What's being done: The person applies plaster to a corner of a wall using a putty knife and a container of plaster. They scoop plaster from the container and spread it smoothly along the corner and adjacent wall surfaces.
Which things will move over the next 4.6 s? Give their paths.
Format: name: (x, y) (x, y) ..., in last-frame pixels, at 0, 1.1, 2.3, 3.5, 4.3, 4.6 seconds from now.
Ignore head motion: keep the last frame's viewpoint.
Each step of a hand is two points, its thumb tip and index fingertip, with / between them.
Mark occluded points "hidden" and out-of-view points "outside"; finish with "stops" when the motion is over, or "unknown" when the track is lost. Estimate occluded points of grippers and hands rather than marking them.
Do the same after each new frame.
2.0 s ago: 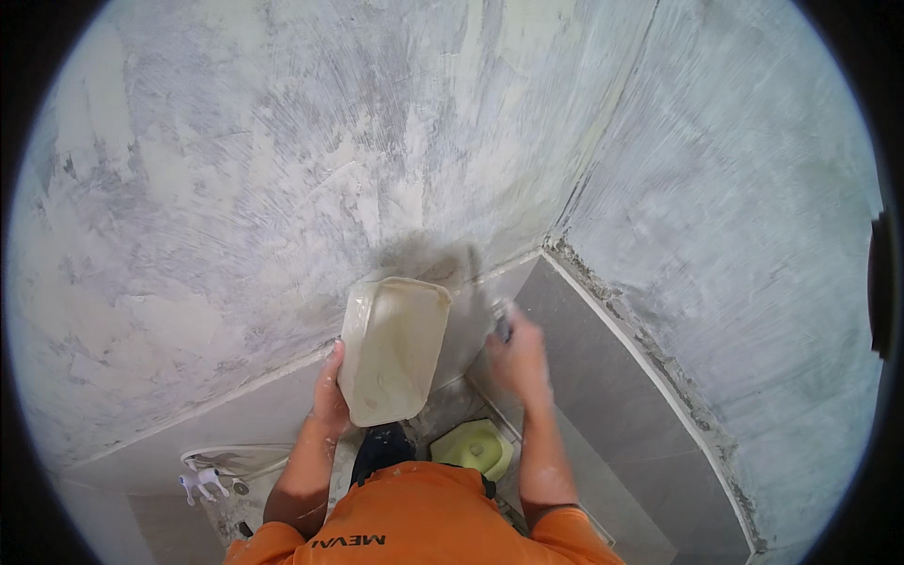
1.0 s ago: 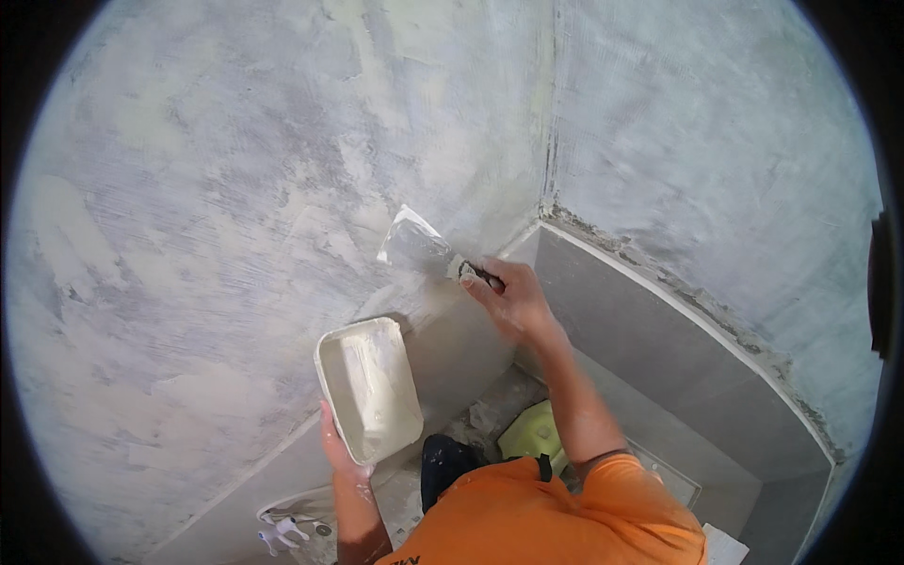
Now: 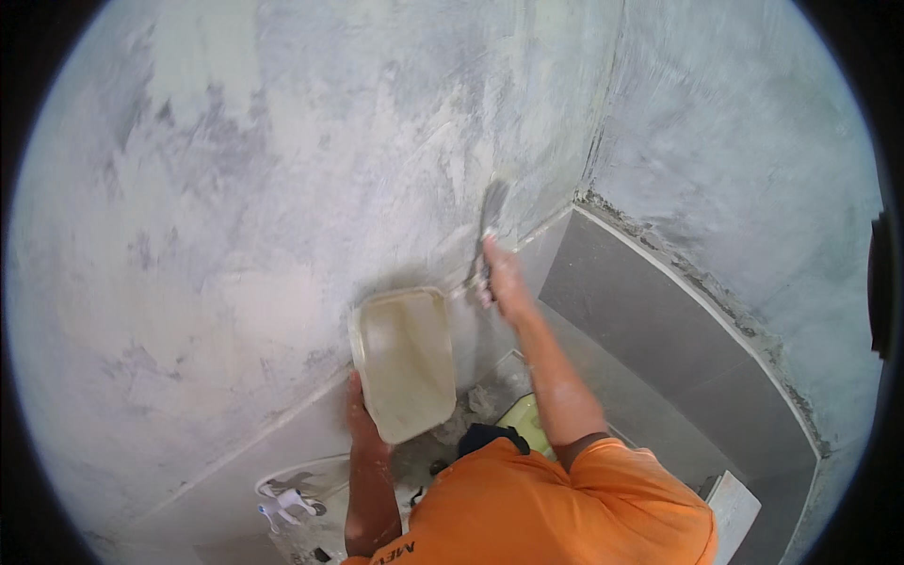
white plastic plaster tub: (404, 363) (396, 383) (440, 378) (433, 350) (441, 366) (432, 360)
putty knife with black and red handle: (489, 229) (474, 354) (551, 384) (514, 384) (508, 396) (536, 326)
left hand: (348, 375)/(374, 356) (355, 401)/(370, 383) (385, 390)/(415, 371) (397, 368)/(420, 350) (398, 381)/(416, 357) (390, 383)/(420, 360)
right hand: (489, 241)/(481, 273) (479, 356)/(481, 382) (558, 408)/(572, 407) (543, 395)/(525, 398) (529, 408)/(512, 419) (548, 347)/(518, 353)

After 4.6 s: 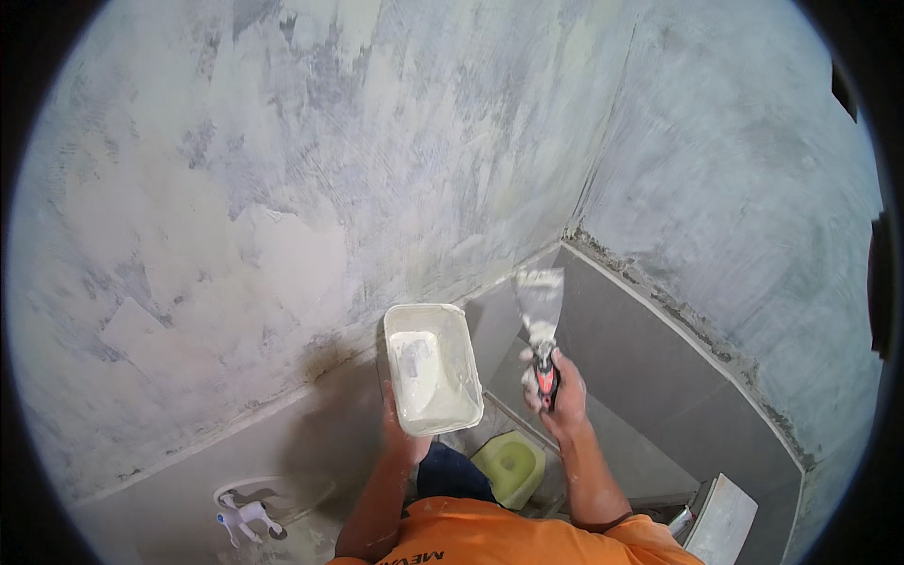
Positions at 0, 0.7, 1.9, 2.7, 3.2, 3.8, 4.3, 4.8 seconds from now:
white plastic plaster tub: (432, 367) (380, 383) (377, 367) (384, 368) (404, 366) (447, 369) (452, 394) (419, 372)
putty knife with black and red handle: (541, 333) (447, 249) (468, 233) (464, 263) (560, 234) (525, 373) (510, 419) (530, 394)
left hand: (387, 387)/(418, 368) (342, 416)/(366, 397) (333, 402)/(362, 376) (334, 398)/(364, 373) (357, 389)/(387, 374) (404, 377)/(431, 372) (403, 402)/(438, 389) (383, 396)/(410, 367)
right hand: (552, 353)/(522, 360) (461, 264)/(468, 288) (484, 254)/(498, 294) (479, 280)/(487, 313) (558, 234)/(548, 264) (529, 392)/(529, 410) (534, 423)/(520, 437) (547, 410)/(543, 416)

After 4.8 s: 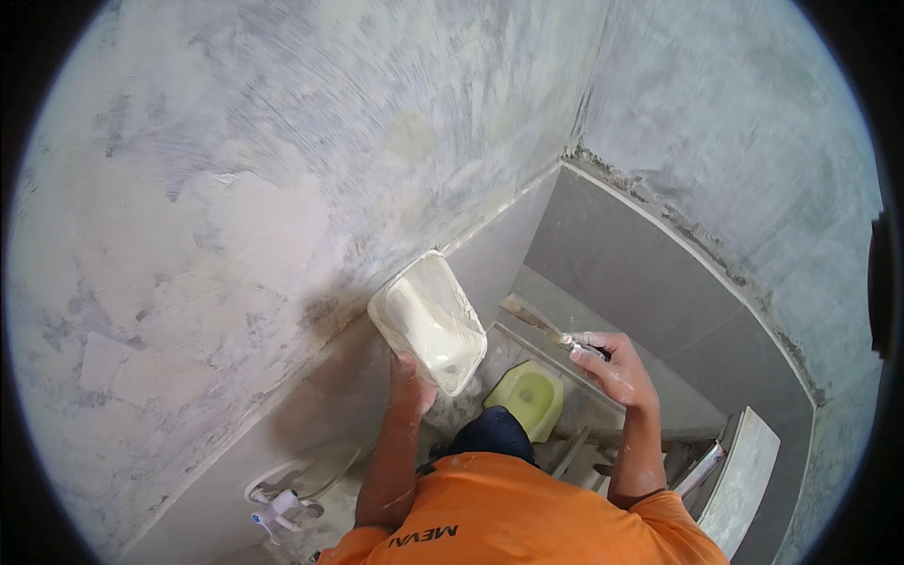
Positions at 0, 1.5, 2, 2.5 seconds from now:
white plastic plaster tub: (428, 322) (544, 165) (517, 118) (532, 109)
putty knife with black and red handle: (554, 332) (641, 259) (660, 191) (653, 132)
left hand: (394, 357)/(417, 317) (480, 170)/(532, 165) (460, 122)/(500, 111) (491, 101)/(508, 116)
right hand: (575, 349)/(570, 355) (681, 274)/(660, 280) (690, 218)/(680, 226) (686, 162)/(674, 153)

